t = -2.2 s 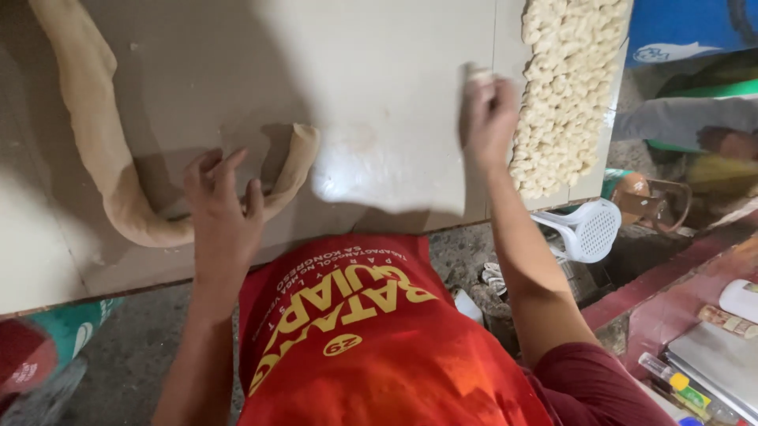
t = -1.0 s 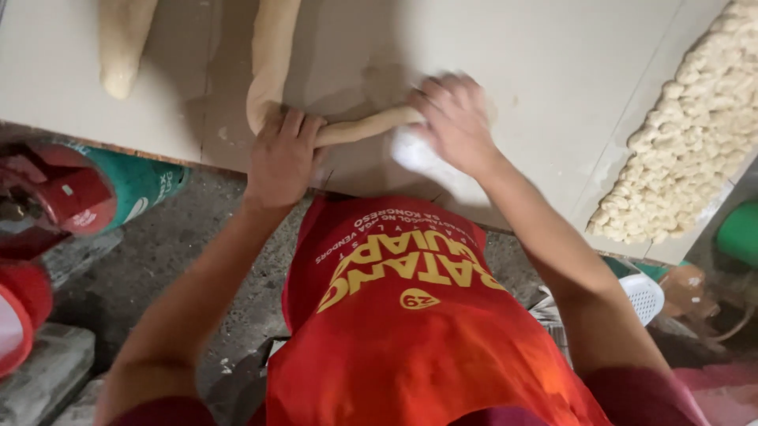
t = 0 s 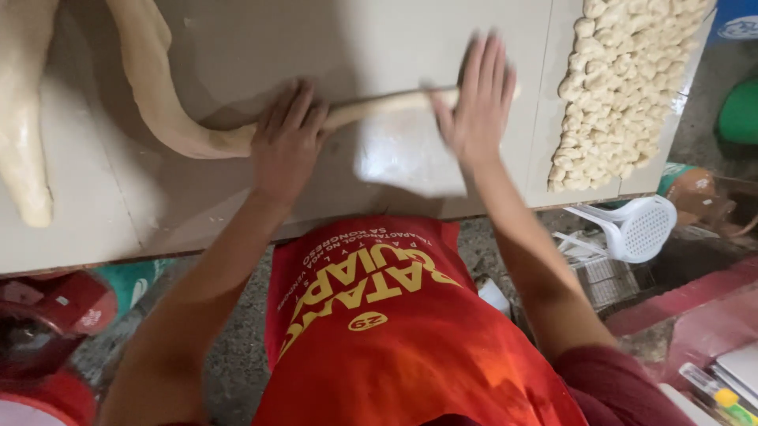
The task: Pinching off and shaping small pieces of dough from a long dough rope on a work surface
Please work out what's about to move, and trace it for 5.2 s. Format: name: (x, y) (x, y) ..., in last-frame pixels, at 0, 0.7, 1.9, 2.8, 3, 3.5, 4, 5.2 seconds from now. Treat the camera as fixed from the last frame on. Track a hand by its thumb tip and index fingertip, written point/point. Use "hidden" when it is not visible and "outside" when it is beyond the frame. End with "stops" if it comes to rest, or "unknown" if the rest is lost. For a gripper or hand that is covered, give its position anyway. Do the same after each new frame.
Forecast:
long dough rope: (172, 128) (186, 176) (200, 200) (198, 181) (203, 184) (197, 178) stops
small dough piece: hidden hidden (477, 164) (482, 101) (488, 108) stops
small dough piece: hidden hidden hidden hidden hidden (441, 122) (487, 122) (483, 132)
left hand: (326, 126)/(320, 109) (277, 229)/(229, 190) (463, 177)/(477, 176) (432, 150)/(429, 146) (435, 165)/(439, 172) (427, 154)/(424, 140) (414, 154)/(411, 140) (394, 157)/(391, 137)
right hand: (428, 90)/(480, 37) (455, 200)/(473, 144) (453, 153)/(460, 164) (466, 132)/(472, 105) (421, 158)/(429, 139) (420, 121)/(442, 111) (424, 157)/(446, 127) (414, 175)/(433, 140)

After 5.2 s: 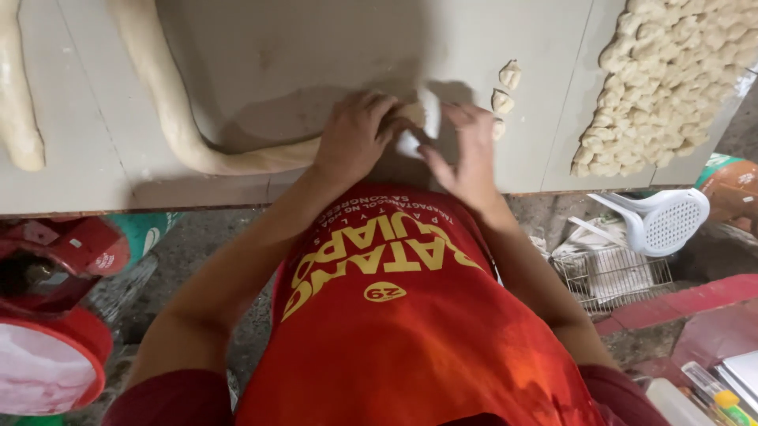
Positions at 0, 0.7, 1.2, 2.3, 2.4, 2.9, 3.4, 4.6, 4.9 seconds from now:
long dough rope: (182, 136) (180, 138) (180, 136) (184, 118) (186, 118) (181, 104) (177, 90) (168, 71) (160, 63)
small dough piece: (509, 76) (509, 76) (509, 76) (509, 76) (509, 76) (510, 76) (600, 79) hidden hidden
small dough piece: (497, 128) (497, 128) (497, 128) (497, 128) (497, 128) (504, 114) hidden hidden hidden
small dough piece: hidden (446, 80) (486, 155) (489, 156) (489, 156) hidden hidden hidden hidden
small dough piece: hidden hidden hidden (478, 176) (493, 180) hidden hidden hidden hidden
left hand: (399, 125)/(397, 103) (422, 141)/(415, 163) (388, 113)/(379, 102) (329, 110)/(343, 78) (337, 108)/(357, 81) (358, 122)/(377, 111) (348, 121)/(365, 108) (348, 129)/(373, 119) (348, 129)/(365, 113)
right hand: (419, 147)/(443, 110) (436, 72)/(436, 88) (463, 159)/(500, 145) (478, 165)/(465, 157) (490, 180)/(502, 180) (483, 110)/(524, 97) (608, 85)/(609, 92) (553, 120)/(570, 101) (569, 84)/(593, 58)

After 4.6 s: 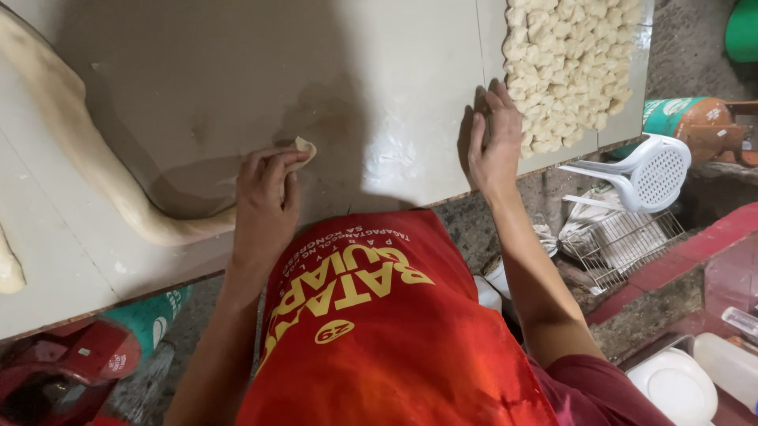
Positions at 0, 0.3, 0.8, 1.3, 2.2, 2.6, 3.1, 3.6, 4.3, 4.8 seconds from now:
long dough rope: (104, 172) (96, 167) (79, 139) (72, 129) (177, 47) (172, 34) (184, 40) (190, 47) (158, 45) (151, 151)
left hand: (287, 175)/(304, 160) (287, 175)/(297, 157) (282, 159)/(292, 146) (247, 157)/(241, 128) (155, 87)/(163, 72) (195, 94)/outside (177, 76)/outside (182, 77)/outside (190, 75)/outside (256, 189)/(236, 164)
right hand: (477, 115)/(486, 94) (479, 79)/(491, 52) (489, 31)/(500, 10) outside (409, 32)/(426, 18) (325, 76)/outside outside outside outside (326, 170)/(304, 101)

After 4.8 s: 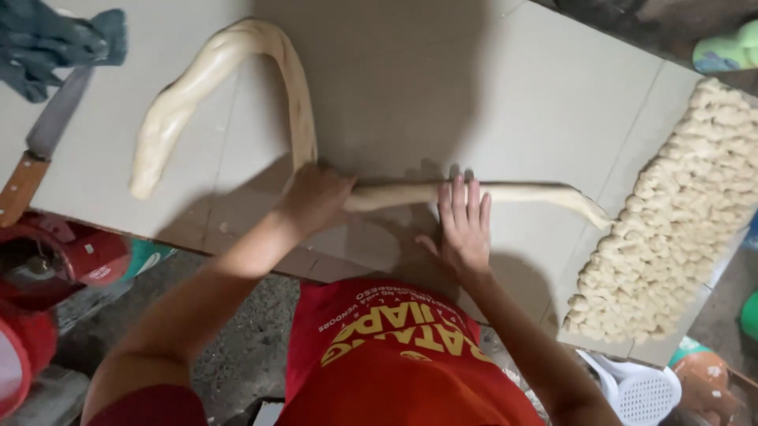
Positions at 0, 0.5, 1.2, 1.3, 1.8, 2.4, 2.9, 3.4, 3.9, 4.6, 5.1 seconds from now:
long dough rope: (304, 148) (230, 156) (240, 185) (229, 165) (224, 188) (232, 189) (252, 194) (240, 194) (232, 192) (246, 194) (237, 193)
small dough piece: hidden hidden hidden hidden hidden hidden (567, 233) (530, 166) (540, 164) (556, 161) (556, 161)
small dough piece: hidden hidden hidden hidden hidden hidden hidden hidden hidden (516, 169) (536, 173)
left hand: (351, 217)/(348, 190) (279, 216)/(264, 185) (339, 270)/(292, 240) (283, 238)/(247, 207) (345, 260)/(340, 214) (469, 233)/(481, 201) (562, 218)/(555, 240) (488, 184)/(484, 175) (493, 170)/(485, 160) (501, 189)/(492, 187) (499, 184)/(483, 169)
right hand: (418, 239)/(442, 186) (396, 276)/(402, 226) (514, 178)/(553, 155) (526, 156)/(571, 140) (474, 218)/(488, 189) (548, 250)/(556, 241) (540, 223)/(556, 208) (515, 157)/(531, 156) (526, 166)/(530, 147) (504, 166)/(517, 163) (515, 180)/(530, 164)

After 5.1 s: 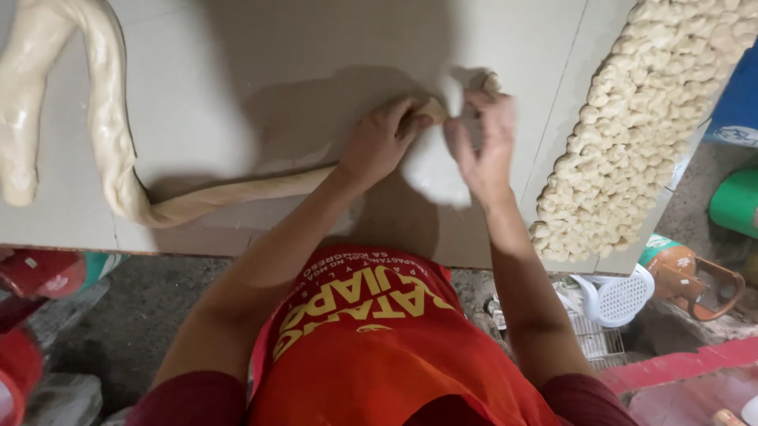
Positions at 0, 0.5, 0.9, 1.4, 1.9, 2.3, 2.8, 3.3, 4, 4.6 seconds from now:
small dough piece: (474, 103) (495, 104) stops
small dough piece: hidden (457, 113) (488, 122) (497, 121) stops
small dough piece: hidden hidden hidden hidden (443, 128) (469, 132) (497, 136) stops
small dough piece: hidden hidden hidden hidden hidden hidden hidden (483, 174) (501, 153) (501, 153)
left hand: (432, 122)/(416, 107) (429, 153)/(438, 152) (407, 129)/(407, 101) (426, 158)/(421, 178) (416, 150)/(432, 111) (416, 160)/(412, 142) (423, 180)/(427, 194) (396, 157)/(391, 126) (415, 173)/(412, 194) (382, 151)/(369, 131)
right hand: (449, 115)/(462, 93) (436, 95)/(447, 101) (486, 128)/(492, 130) (419, 146)/(428, 141) (426, 133)/(434, 126) (439, 152)/(464, 131) (423, 140)/(437, 157) (469, 168)/(480, 157) (414, 162)/(416, 159) (437, 148)/(442, 158)

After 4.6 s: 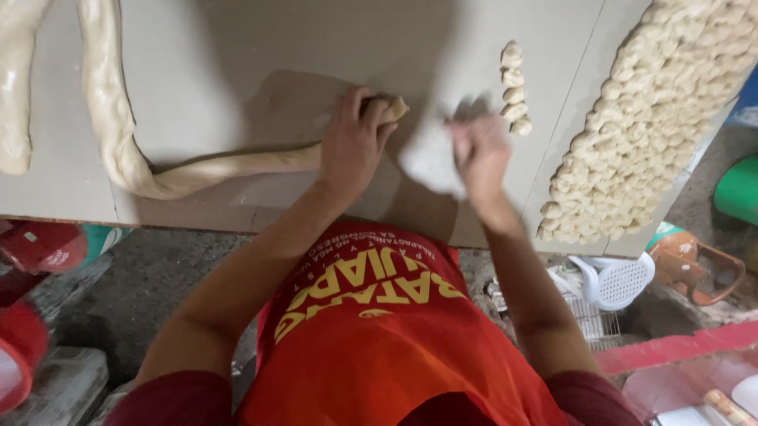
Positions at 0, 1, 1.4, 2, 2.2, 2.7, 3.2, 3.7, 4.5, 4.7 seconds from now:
small dough piece: hidden hidden hidden (429, 122) (444, 157) (475, 114) stops
small dough piece: hidden hidden hidden hidden hidden hidden hidden (475, 157) (477, 133) (477, 133)
left hand: (393, 125)/(380, 104) (402, 136)/(418, 94) (402, 146)/(398, 131) (409, 153)/(403, 143) (396, 139)/(410, 94) (406, 172)/(399, 163) (422, 199)/(429, 205) (386, 139)/(383, 109) (401, 181)/(404, 180) (379, 151)/(380, 153)
right hand: (452, 123)/(456, 134) (413, 152)/(419, 130) (417, 152)/(426, 105) (415, 121)/(433, 112) (423, 163)/(439, 152) (399, 171)/(405, 122) (410, 115)/(432, 123) (454, 149)/(462, 142) (403, 131)/(419, 147) (400, 124)/(404, 149)

